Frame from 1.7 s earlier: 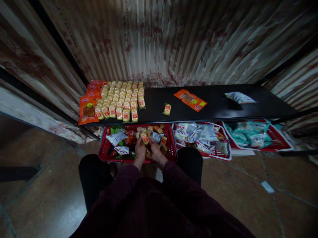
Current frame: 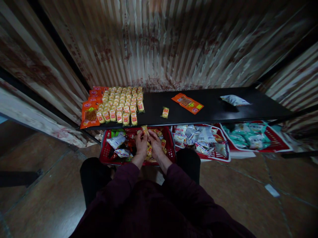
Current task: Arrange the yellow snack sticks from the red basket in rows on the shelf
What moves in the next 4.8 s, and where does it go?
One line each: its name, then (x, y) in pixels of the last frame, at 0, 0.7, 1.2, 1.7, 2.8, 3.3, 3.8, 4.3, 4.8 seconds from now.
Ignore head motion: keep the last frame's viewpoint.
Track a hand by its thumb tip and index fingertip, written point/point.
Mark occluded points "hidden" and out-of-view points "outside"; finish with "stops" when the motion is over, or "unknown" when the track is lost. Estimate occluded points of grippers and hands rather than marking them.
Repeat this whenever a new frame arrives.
yellow snack pack with red label: (145, 130) (145, 131) (145, 132) (146, 134) (147, 129) (147, 130) (148, 130) (147, 126) (146, 123)
right hand: (148, 136)/(148, 132) (149, 136)/(147, 132) (150, 136)/(149, 132) (149, 135)/(147, 132) (150, 134)/(148, 132) (149, 134)/(148, 130) (150, 134)/(148, 130) (150, 130)/(149, 126) (149, 128)/(148, 123)

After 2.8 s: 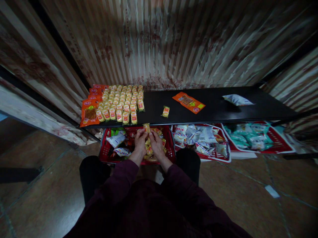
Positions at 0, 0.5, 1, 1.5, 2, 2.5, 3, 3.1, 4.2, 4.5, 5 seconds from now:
yellow snack pack with red label: (147, 128) (147, 129) (148, 129) (147, 125) (147, 123) (145, 119) (145, 116) (145, 115) (144, 110) stops
left hand: (147, 133)/(146, 131) (147, 135)/(147, 130) (146, 137)/(146, 128) (145, 134)/(145, 127) (144, 131)/(144, 126) (143, 126)/(142, 121) (142, 125)/(143, 119) (142, 124)/(144, 118) (144, 117)/(145, 113) stops
right hand: (150, 133)/(148, 131) (149, 133)/(148, 129) (150, 133)/(148, 129) (150, 129)/(149, 125) (149, 127)/(148, 123) (148, 122)/(148, 119) (147, 119)/(147, 116) (147, 118)/(146, 115) (145, 113)/(146, 111) (145, 114)/(145, 112) (147, 110)/(147, 109)

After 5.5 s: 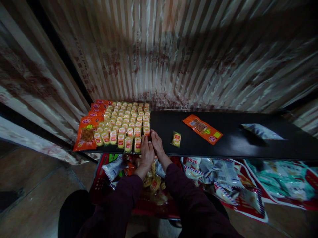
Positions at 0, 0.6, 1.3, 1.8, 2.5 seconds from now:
left hand: (149, 142)/(148, 136) (148, 142)/(148, 136) (150, 142)/(149, 136) (150, 144)/(149, 137) (151, 159)/(153, 152)
right hand: (153, 132)/(150, 130) (152, 132)/(148, 131) (153, 133)/(151, 132) (155, 134)/(151, 133) (156, 149)/(151, 146)

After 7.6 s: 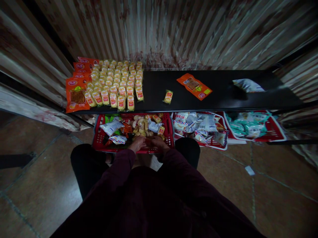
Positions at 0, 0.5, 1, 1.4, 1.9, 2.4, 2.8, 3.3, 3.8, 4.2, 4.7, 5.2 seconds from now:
yellow snack pack with red label: hidden (149, 135) (149, 134) (148, 132) (146, 130) (146, 128) stops
left hand: (146, 140)/(145, 138) (146, 137)/(146, 135) (146, 137)/(146, 133) (145, 137)/(145, 132) (145, 133)/(144, 129) (144, 131)/(143, 126) stops

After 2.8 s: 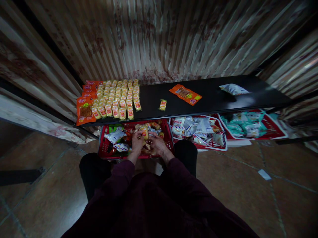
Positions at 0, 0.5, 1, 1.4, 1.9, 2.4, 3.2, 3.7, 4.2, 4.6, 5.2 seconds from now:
yellow snack pack with red label: (145, 133) (145, 132) (144, 133) (145, 133) (145, 133) (145, 133) (145, 132) (146, 131) (147, 131) (146, 129) (145, 122)
left hand: (143, 137)/(143, 133) (146, 135)/(144, 133) (145, 135)/(142, 133) (143, 136)/(141, 133) (144, 136)/(140, 132) (144, 136)/(142, 132) (145, 135)/(142, 132) (146, 135)/(144, 132) (146, 137)/(144, 132) (146, 136)/(143, 132) (144, 130)/(142, 124)
right hand: (148, 136)/(148, 133) (148, 137)/(148, 133) (148, 136)/(148, 132) (147, 136)/(148, 132) (148, 136)/(148, 132) (147, 136)/(147, 131) (150, 135)/(147, 132) (146, 136)/(147, 132) (149, 134)/(148, 131) (149, 133)/(148, 130) (148, 126)/(146, 123)

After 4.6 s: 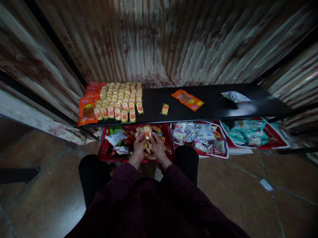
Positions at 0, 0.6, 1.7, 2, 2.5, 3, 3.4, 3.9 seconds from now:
yellow snack pack with red label: (148, 132) (146, 125) (143, 114) (143, 113) (141, 112) (140, 112) stops
left hand: (147, 140)/(144, 135) (145, 134)/(144, 128) (141, 123)/(141, 116) (140, 120)/(141, 114) (141, 120)/(141, 114) (141, 119)/(141, 113) stops
right hand: (150, 136)/(149, 133) (149, 129)/(147, 126) (146, 119)/(144, 115) (146, 117)/(144, 114) (145, 117)/(143, 114) (144, 116)/(144, 111) stops

